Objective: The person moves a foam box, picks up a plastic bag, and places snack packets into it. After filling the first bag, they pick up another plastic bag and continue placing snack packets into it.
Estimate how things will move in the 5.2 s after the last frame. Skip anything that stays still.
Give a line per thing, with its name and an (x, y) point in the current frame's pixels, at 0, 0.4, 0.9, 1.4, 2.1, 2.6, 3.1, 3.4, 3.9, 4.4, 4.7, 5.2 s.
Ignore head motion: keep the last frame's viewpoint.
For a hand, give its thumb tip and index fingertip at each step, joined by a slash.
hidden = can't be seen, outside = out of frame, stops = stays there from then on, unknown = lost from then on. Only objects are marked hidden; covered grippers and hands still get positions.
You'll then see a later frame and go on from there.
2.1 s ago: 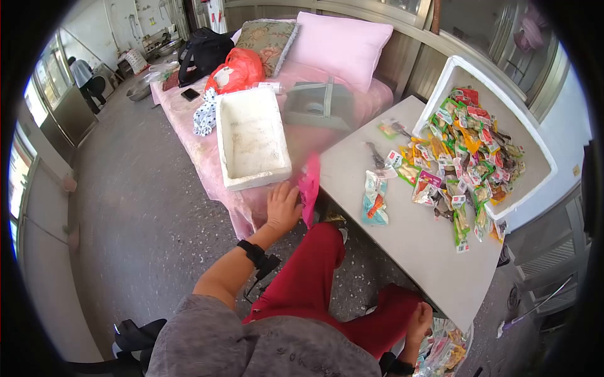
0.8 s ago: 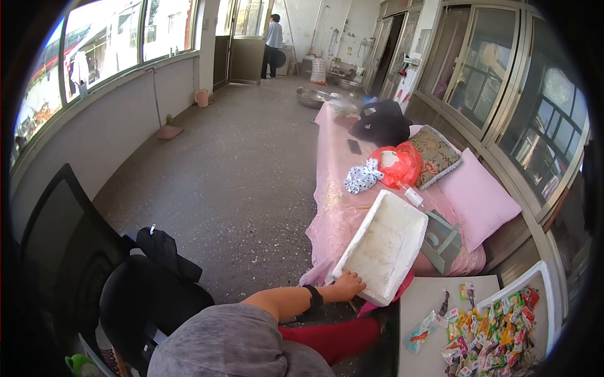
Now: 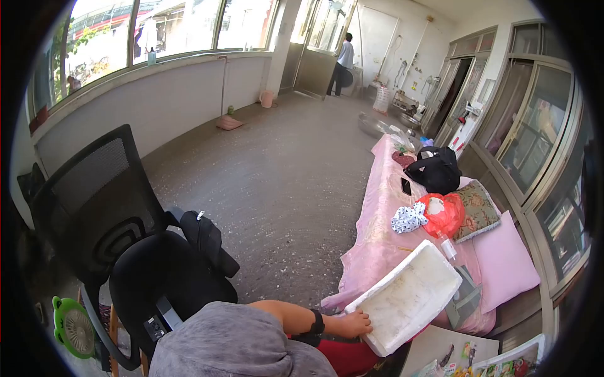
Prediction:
small white foam box: (406, 297) (409, 294) (420, 285) (397, 266) (365, 191) (368, 177) (411, 242) (404, 265) (411, 263) stops
left hand: (361, 333)/(367, 330) (368, 331)/(376, 327) (396, 308)/(409, 302) (368, 310)/(382, 301) (385, 161)/(384, 161) (387, 168)/(385, 163) (384, 280)/(392, 274) (380, 296)/(387, 293) (390, 309)/(401, 302) outside outside outside
right hand: (360, 375)/(364, 371) outside (414, 367)/(416, 362) (383, 289)/(380, 282) (432, 315)/(432, 311) (424, 323)/(424, 320) (374, 361)/(376, 358) (371, 363)/(374, 361) (371, 367)/(373, 366) outside outside outside

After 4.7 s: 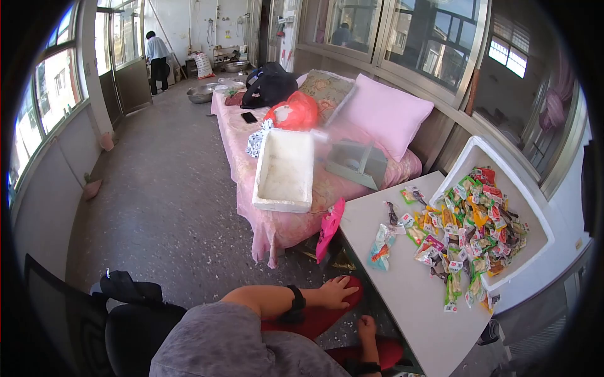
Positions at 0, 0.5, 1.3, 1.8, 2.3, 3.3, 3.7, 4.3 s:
left hand: (345, 305)/(357, 288) (358, 313)/(370, 298) (351, 327)/(353, 324) (360, 313)/(362, 311) (359, 299)/(362, 294) (365, 297)/(366, 292) stops
right hand: (358, 321)/(361, 317) (359, 330)/(362, 326) (354, 323)/(358, 323) (351, 328)/(354, 327) (371, 326)/(376, 323) (386, 357)/(383, 352) stops

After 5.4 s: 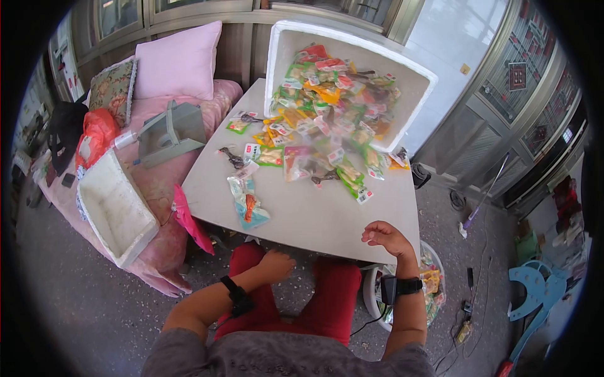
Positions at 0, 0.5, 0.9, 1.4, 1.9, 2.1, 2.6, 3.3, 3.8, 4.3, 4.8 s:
purple and white snack packet: (297, 163) (297, 163) (297, 163) (288, 163) (281, 196) stops
dark drumstick snack packet: (324, 178) (324, 178) (323, 178) (319, 198) stops
yellow snack packet: hidden hidden hidden (300, 122) (300, 122) (300, 122) (299, 120) (284, 133) (273, 152) stops
yellow snack packet: hidden hidden hidden hidden hidden hidden hidden (308, 118) (307, 117) (314, 128) (326, 149)
left hand: (288, 271)/(288, 267) (310, 273)/(311, 269) (309, 274)/(314, 271) (324, 280)/(325, 279) (326, 278)/(334, 273) stops
right hand: (370, 234)/(366, 231) (329, 152)/(338, 146) (316, 162)/(325, 161) (322, 177)/(327, 173) (319, 115)/(329, 111) (318, 128)/(324, 121) (316, 122)/(323, 120) (277, 133)/(287, 132) (292, 119)/(299, 114) (309, 127)/(306, 118) (316, 157)/(311, 149)

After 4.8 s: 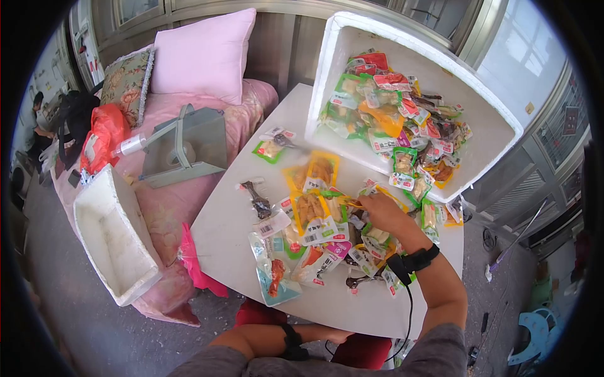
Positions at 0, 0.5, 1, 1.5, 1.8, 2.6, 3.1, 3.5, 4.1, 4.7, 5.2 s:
dark drumstick snack packet: (366, 279) (366, 279) (366, 279) (364, 292) (359, 304) (359, 304) (359, 304) (353, 304) (373, 297) stops
yellow snack packet: (379, 197) (379, 205) (379, 205) (380, 228) (395, 265) stops
bunch of colorful snack packets: (394, 132) (400, 135) (393, 140) (390, 156) (388, 135) (381, 154) (383, 193) (376, 218) stops
right hand: (369, 215)/(363, 202) (397, 142)/(407, 135) (379, 147)/(387, 138) (371, 203)/(373, 195) (386, 124)/(395, 109) (371, 160)/(369, 158) (382, 219)/(374, 210) (365, 324)/(366, 312) (351, 346)/(357, 338) (346, 362)/(348, 359) (345, 359)/(348, 355)

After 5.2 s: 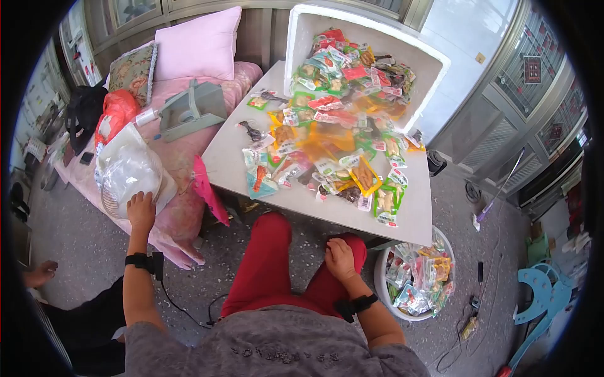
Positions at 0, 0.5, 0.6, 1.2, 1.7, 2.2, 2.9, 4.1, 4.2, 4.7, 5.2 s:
clear plastic zip bag: hidden hidden hidden (130, 166) (131, 167) (125, 166) (124, 170) (269, 209) (281, 211) (316, 217) (318, 235)
left hand: (152, 205)/(149, 195) (134, 191)/(128, 184) (133, 187)/(126, 181) (135, 187)/(130, 183) (136, 188)/(134, 188) (123, 172)/(120, 174) (116, 168)/(117, 171) (238, 223)/(238, 217) (246, 228)/(248, 220) (286, 221)/(287, 184) (293, 237)/(293, 238)
right hand: (329, 252)/(329, 244) (329, 251)/(330, 244) (329, 251)/(330, 244) (329, 250)/(329, 244) (328, 250)/(328, 244) (330, 250)/(330, 245) (330, 250)/(329, 245) (293, 208)/(288, 207) (309, 207)/(306, 208) (329, 220)/(324, 224) (344, 211)/(343, 213)

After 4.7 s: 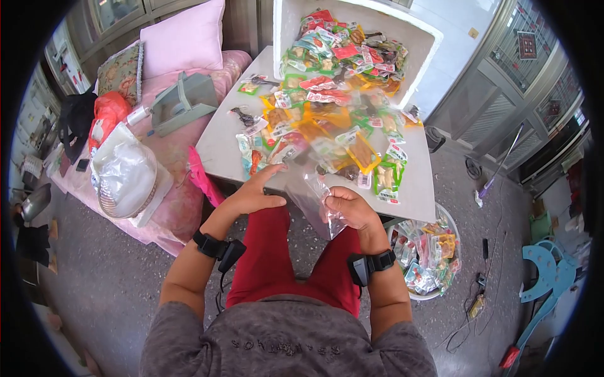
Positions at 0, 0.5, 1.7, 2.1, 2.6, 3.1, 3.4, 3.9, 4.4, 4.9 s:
clear plastic zip bag: (314, 196) (318, 216) (306, 171) (311, 138) (329, 134) (314, 157) (306, 190) (302, 216) (290, 238) (296, 245)
left hand: (283, 203)/(282, 165) (292, 220)/(292, 221) (272, 170)/(273, 173) (275, 160)/(275, 160) (282, 205)/(283, 201) (278, 192)/(281, 192) (279, 193)/(285, 194) (274, 211)/(276, 213) (292, 222)/(295, 224) (297, 225)/(298, 225)
right hand: (328, 198)/(323, 204) (343, 189)/(343, 192) (344, 154)/(341, 160) (361, 138)/(359, 140) (367, 139)/(371, 134) (355, 159)/(356, 154) (344, 181)/(343, 177) (337, 204)/(336, 198) (295, 230)/(296, 222) (298, 236)/(297, 227)

